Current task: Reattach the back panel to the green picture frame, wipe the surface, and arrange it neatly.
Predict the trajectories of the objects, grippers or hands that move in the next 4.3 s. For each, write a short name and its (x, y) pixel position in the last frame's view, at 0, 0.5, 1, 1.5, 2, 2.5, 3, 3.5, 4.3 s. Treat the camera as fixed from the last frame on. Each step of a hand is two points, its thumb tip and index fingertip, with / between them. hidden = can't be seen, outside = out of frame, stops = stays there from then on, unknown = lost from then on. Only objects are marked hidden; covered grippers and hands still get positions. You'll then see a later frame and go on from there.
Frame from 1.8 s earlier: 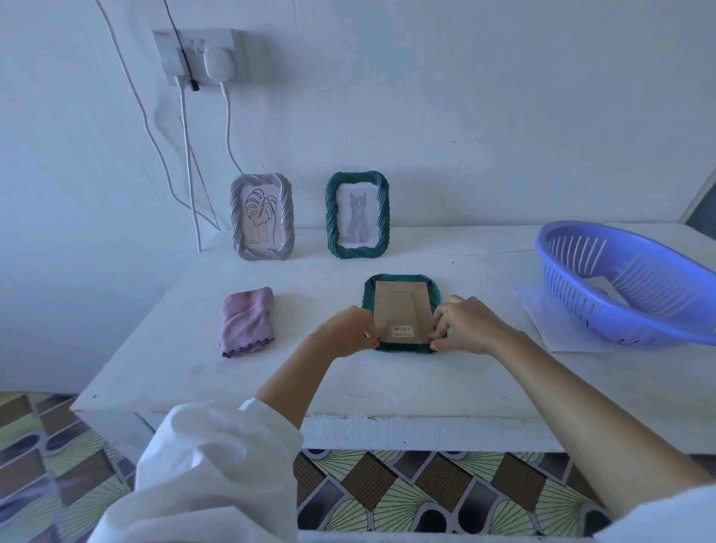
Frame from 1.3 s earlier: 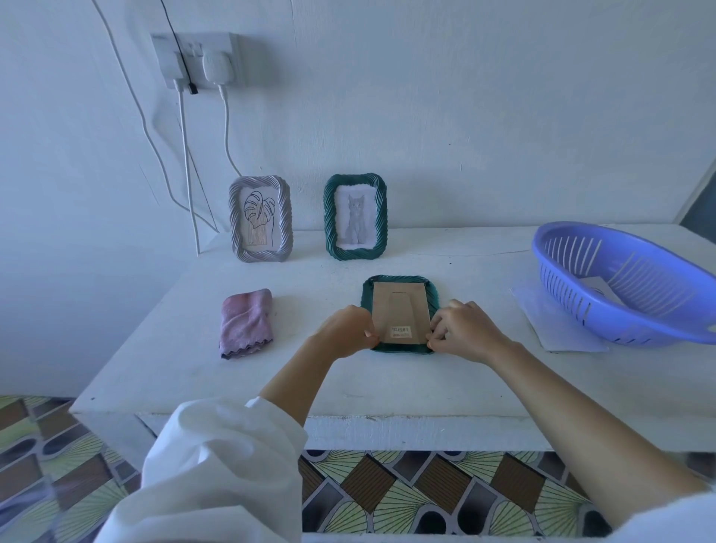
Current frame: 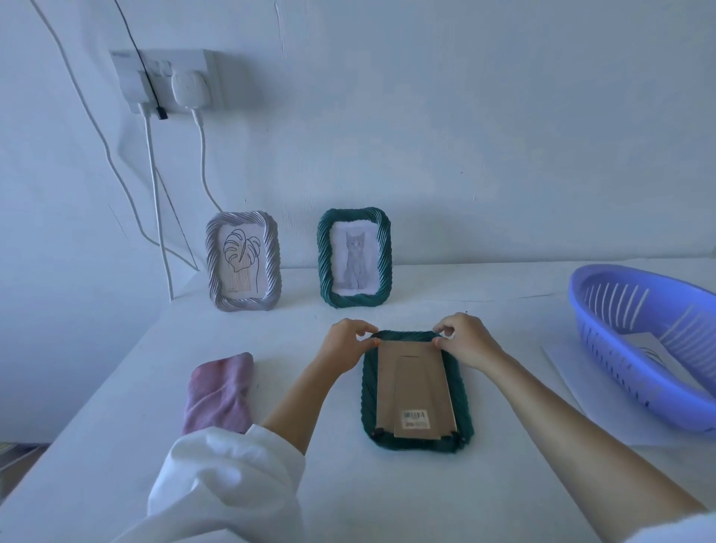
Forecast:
green picture frame with flower drawing: (415, 390) (415, 392) (416, 390) (415, 391) (414, 395) (418, 396) (468, 378) (401, 385) (390, 396)
left hand: (377, 336)/(376, 327) (382, 341)/(380, 339) (381, 339)/(382, 337) (370, 375)/(368, 370) (377, 396)/(373, 389) (377, 392)/(377, 389) (405, 329)/(413, 324) (364, 351)/(363, 334) (345, 381)/(349, 379)
right hand: (436, 338)/(435, 330) (435, 340)/(435, 336) (443, 338)/(437, 344) (456, 377)/(452, 372) (439, 396)/(452, 413) (469, 405)/(458, 398) (486, 327)/(493, 342) (430, 368)/(424, 355) (433, 382)/(426, 366)

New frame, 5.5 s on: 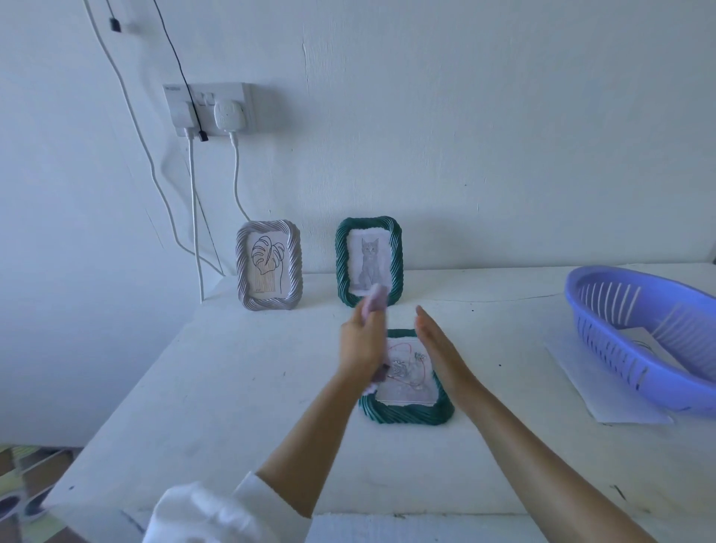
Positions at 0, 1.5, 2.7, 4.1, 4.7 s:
pink cloth: (376, 325) (427, 364) (426, 359) (435, 335) (285, 356)
left hand: (379, 292)/(382, 299) (368, 357)/(369, 336) (372, 355)/(367, 337) (384, 316)/(369, 302) (296, 350)/(281, 318)
right hand: (405, 319)/(406, 306) (425, 374)/(412, 350) (406, 366)/(387, 354) (427, 310)/(414, 305) (437, 356)/(437, 337)

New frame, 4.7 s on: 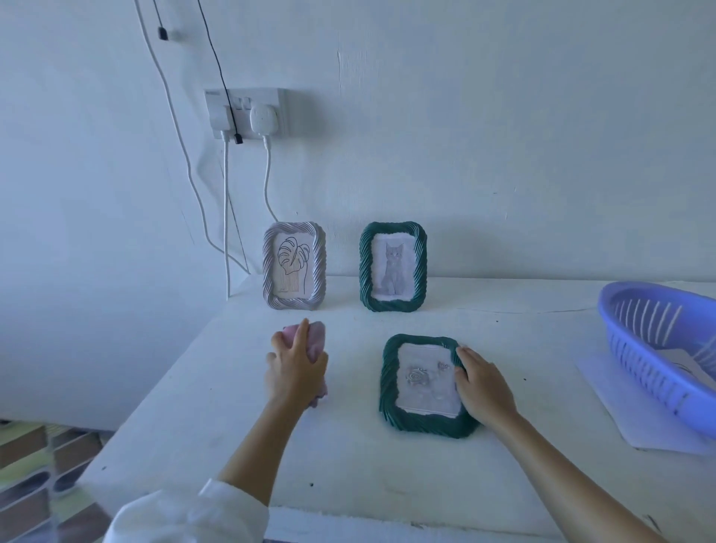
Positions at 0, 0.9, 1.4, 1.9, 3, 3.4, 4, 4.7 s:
green picture frame with flower drawing: (427, 384) (431, 386) (482, 308) (501, 260) (495, 266) stops
pink cloth: (307, 356) (276, 375) stops
purple plastic basket: (667, 350) (667, 350) (667, 350) (667, 350) (667, 350) (667, 350) (667, 350) outside
white paper with brown picture: (635, 410) (635, 410) (635, 410) (635, 410) (635, 410) (635, 410) (635, 410) (706, 419)
left hand: (318, 351)/(304, 318) (394, 383)/(392, 382) (448, 312)/(439, 293) (470, 271)/(465, 254) (467, 282)/(457, 268) (468, 282)/(457, 269) (487, 295)/(480, 284) (614, 396)/(582, 396)
right hand: (460, 365)/(459, 346) (461, 380)/(476, 383) (508, 312)/(493, 303) (520, 260)/(513, 254) (521, 283)/(526, 271) (521, 284)/(527, 272) (544, 303)/(539, 288) (648, 361)/(700, 376)

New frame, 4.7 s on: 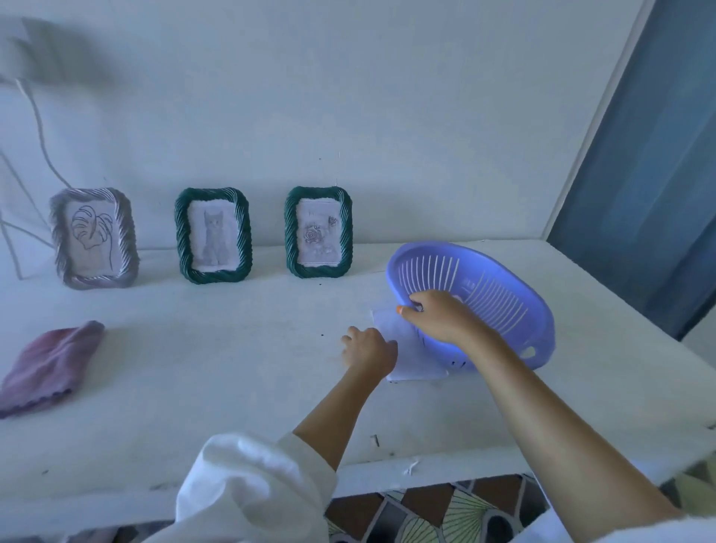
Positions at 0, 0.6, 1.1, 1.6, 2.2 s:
purple plastic basket: (472, 305) (472, 307) (473, 304) (488, 309) (470, 305)
white paper with brown picture: (409, 349) (419, 347) (373, 319) (417, 252) (461, 300)
left hand: (387, 340)/(371, 344) (390, 338)/(394, 337) (348, 303)/(348, 285) (399, 253)/(398, 230) (407, 298)/(399, 277)
right hand: (401, 307)/(428, 315) (400, 304)/(424, 318) (400, 305)/(411, 303) (404, 293)/(406, 240) (478, 311)/(476, 290)

